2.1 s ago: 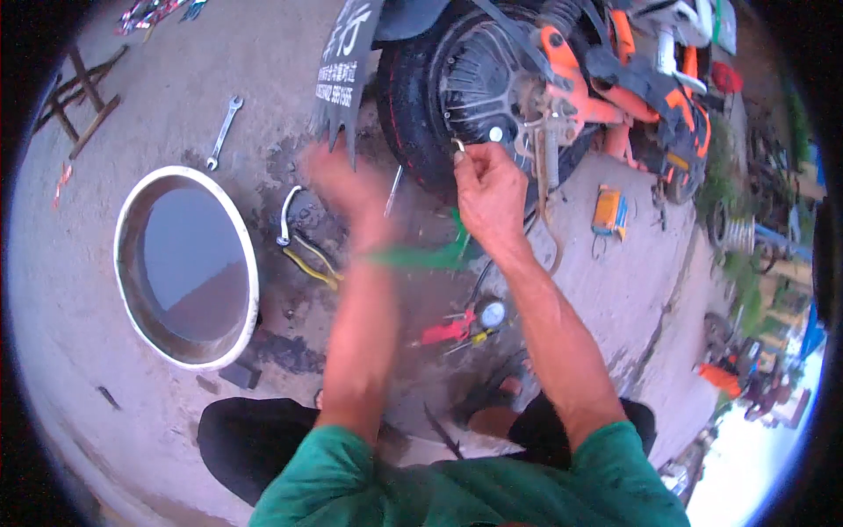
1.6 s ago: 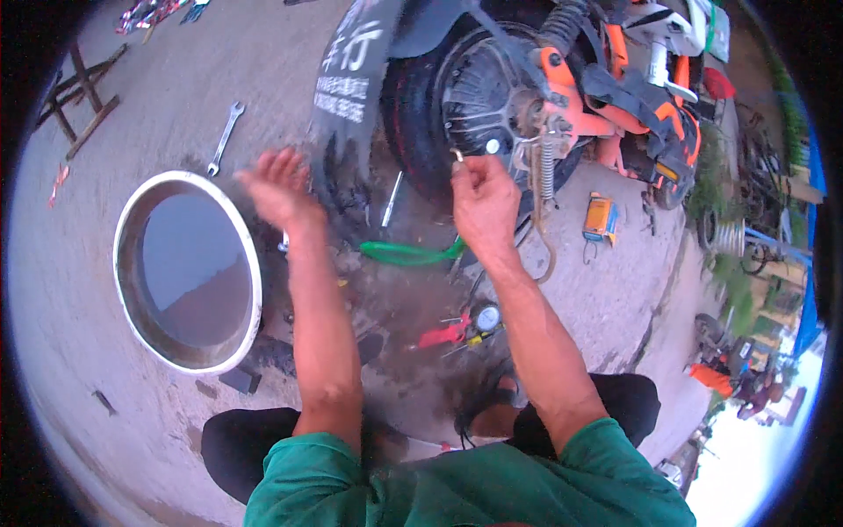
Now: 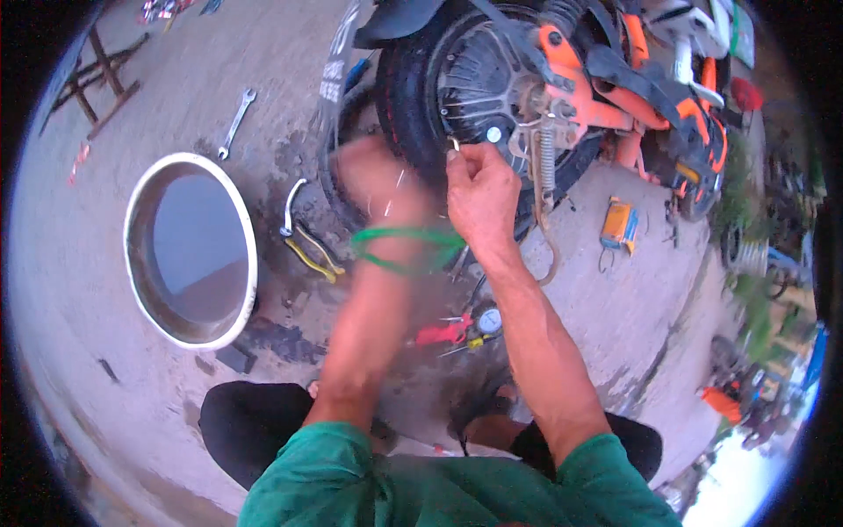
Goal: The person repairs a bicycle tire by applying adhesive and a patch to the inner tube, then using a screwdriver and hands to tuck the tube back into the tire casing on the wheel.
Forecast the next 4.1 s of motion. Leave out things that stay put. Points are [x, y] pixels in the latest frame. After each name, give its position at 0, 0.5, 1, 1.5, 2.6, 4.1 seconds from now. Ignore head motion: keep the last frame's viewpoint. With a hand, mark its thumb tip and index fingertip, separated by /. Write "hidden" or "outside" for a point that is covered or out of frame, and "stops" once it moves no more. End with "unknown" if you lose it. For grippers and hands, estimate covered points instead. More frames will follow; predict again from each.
green air hose: [408, 245] [411, 230] [417, 233] [404, 220] [387, 228] [419, 237]
scooter rear wheel with black tire: [490, 95] [499, 97] [508, 92] stops
left hand: [313, 166]/[344, 150] [377, 122]/[415, 116] [452, 164]/[431, 142] [426, 148]/[395, 135] [375, 270]/[372, 249] [429, 165]/[416, 169]
right hand: [459, 152]/[465, 155] [455, 163]/[471, 151] [463, 169]/[471, 158] [448, 162]/[451, 149] [459, 159]/[471, 147] [457, 189]/[465, 187]

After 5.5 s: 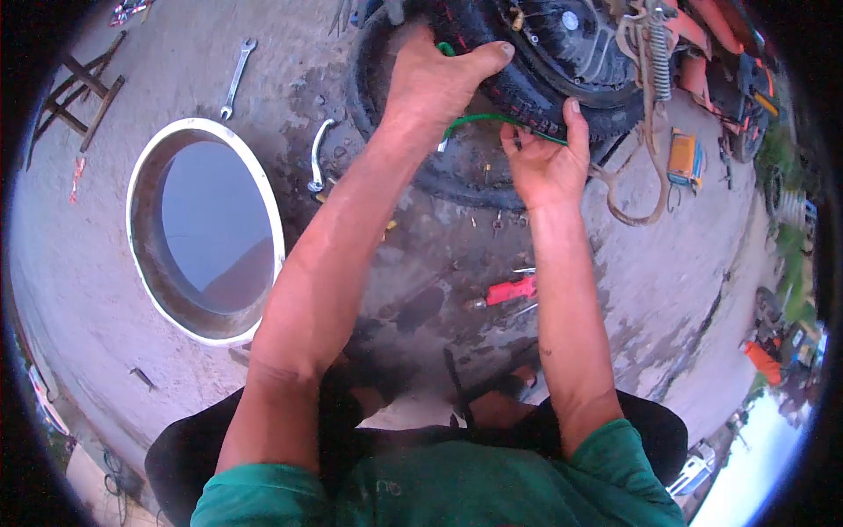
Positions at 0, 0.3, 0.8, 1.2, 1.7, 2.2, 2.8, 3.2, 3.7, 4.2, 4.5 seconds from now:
green air hose: [485, 119] [493, 117] [475, 147] [484, 188] [482, 204] [543, 222] [652, 155] [667, 161] [678, 170] [663, 156] [644, 167]
scooter rear wheel with black tire: [560, 26] [561, 21] [560, 16] [560, 16] [560, 16] [560, 16] [562, 10] [620, 1] [616, 9] [603, 10] [555, 7]
left hand: [511, 43]/[476, 25] [514, 49]/[464, 41] [435, 88]/[448, 82] [453, 105]/[456, 84] [447, 107]/[459, 99] [441, 102]/[470, 105] [335, 25]/outside [254, 177]/[282, 145] [406, 44]/[433, 30] [357, 20]/[379, 26] [262, 86]/[294, 70]
right hand: [574, 102]/[553, 94] [578, 104]/[553, 94] [445, 155]/[465, 122] [460, 169]/[457, 140] [445, 188]/[439, 173] [496, 129]/[481, 155] [711, 187]/[664, 148] [707, 167]/[663, 157] [711, 155]/[664, 149] [699, 174]/[656, 156] [668, 242]/[640, 191]

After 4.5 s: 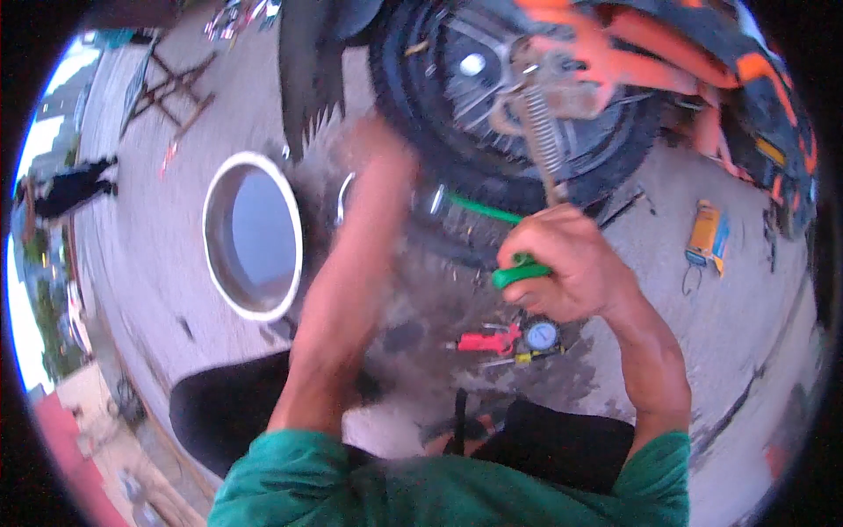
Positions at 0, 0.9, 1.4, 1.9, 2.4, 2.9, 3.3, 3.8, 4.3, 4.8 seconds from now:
green air hose: [511, 244] [459, 281] [489, 254] [485, 266] [495, 272] [474, 265] [489, 271] [495, 264] [491, 260] [501, 250]
left hand: [305, 142]/[335, 128] [278, 166]/[287, 166] [302, 152]/[305, 165] [319, 144]/[345, 139] [292, 171]/[300, 173] [437, 129]/[440, 146] [495, 176]/[494, 197] [329, 172]/[336, 177] [294, 169]/[294, 185] [471, 149]/[485, 143]
right hand: [505, 316]/[521, 266] [442, 297]/[468, 277] [411, 306]/[434, 287] [419, 303]/[447, 290] [428, 308]/[456, 294] [415, 284]/[442, 279] [432, 295]/[451, 285] [441, 290]/[465, 282] [436, 278]/[460, 273] [465, 264]/[488, 264]

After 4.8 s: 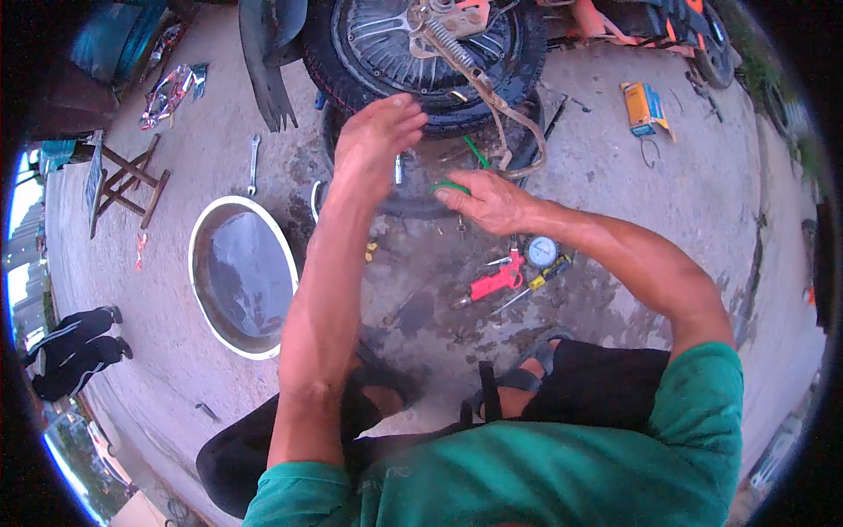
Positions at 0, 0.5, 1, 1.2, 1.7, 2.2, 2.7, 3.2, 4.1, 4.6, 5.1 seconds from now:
green air hose: [464, 177] [464, 175] [449, 146] [456, 145] [434, 208] [422, 206] [407, 194] [387, 203] [407, 197] [427, 163] [395, 173]
left hand: [403, 100]/[413, 98] [454, 108]/[459, 97] [439, 105]/[452, 91] [436, 114]/[443, 108] [404, 184]/[408, 167] [395, 217]/[370, 198] [380, 200]/[383, 179] [383, 156]/[379, 151] [304, 81]/[321, 116] [413, 98]/[406, 91] [437, 104]/[455, 91]
right hand: [438, 197]/[459, 199] [437, 192]/[457, 195] [428, 147]/[437, 159] [441, 126]/[441, 140] [476, 117]/[466, 140] [457, 131]/[441, 152] [418, 132]/[423, 152] [400, 153]/[396, 159] [410, 204]/[405, 190] [463, 188]/[445, 163] [442, 169]/[437, 157]

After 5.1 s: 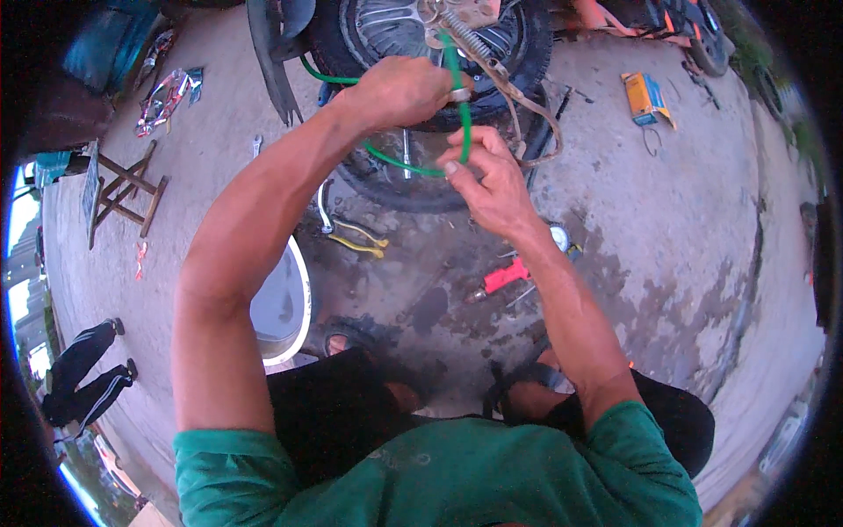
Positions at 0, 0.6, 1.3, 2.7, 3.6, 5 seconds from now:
green air hose: [408, 167] [398, 173] [398, 159] [407, 152] [417, 149] [374, 214]
left hand: [447, 97]/[464, 84] [429, 96]/[443, 89] [430, 93]/[442, 84] [427, 98]/[439, 86] [429, 101]/[439, 92] [278, 201]/[279, 191]
right hand: [456, 161]/[451, 150] [466, 129]/[457, 118] [462, 121]/[464, 112] [454, 106]/[461, 104] [456, 109]/[460, 103] [454, 93]/[461, 92]

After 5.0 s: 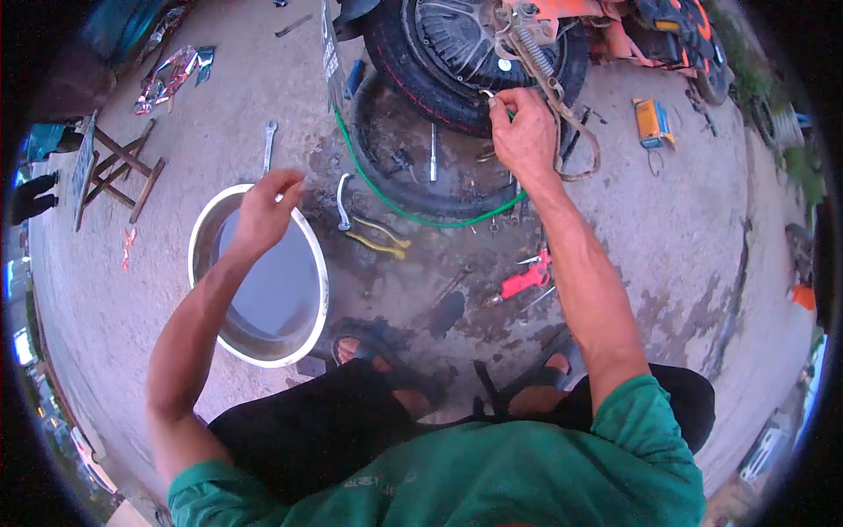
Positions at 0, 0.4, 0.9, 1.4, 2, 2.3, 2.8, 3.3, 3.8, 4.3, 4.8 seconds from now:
green air hose: [402, 213] [386, 218] [407, 217] [410, 218] [393, 203] [377, 187] [359, 188] [373, 177] [387, 187] [385, 190] [401, 202]
left hand: [295, 192]/[296, 181] [254, 283]/[249, 284] [406, 80]/[418, 90] [399, 131]/[387, 128] [434, 91]/[420, 90] [370, 84]/[404, 60] [358, 73]/[389, 60] [338, 81]/[365, 71] [292, 167]/[318, 148] [404, 121]/[429, 123] [385, 216]/[386, 206]
right hand: [494, 101]/[500, 100] [473, 92]/[479, 93] [472, 94]/[479, 93] [468, 94]/[474, 95] [468, 95]/[475, 96] [459, 94]/[466, 98] [448, 86]/[457, 90] stops

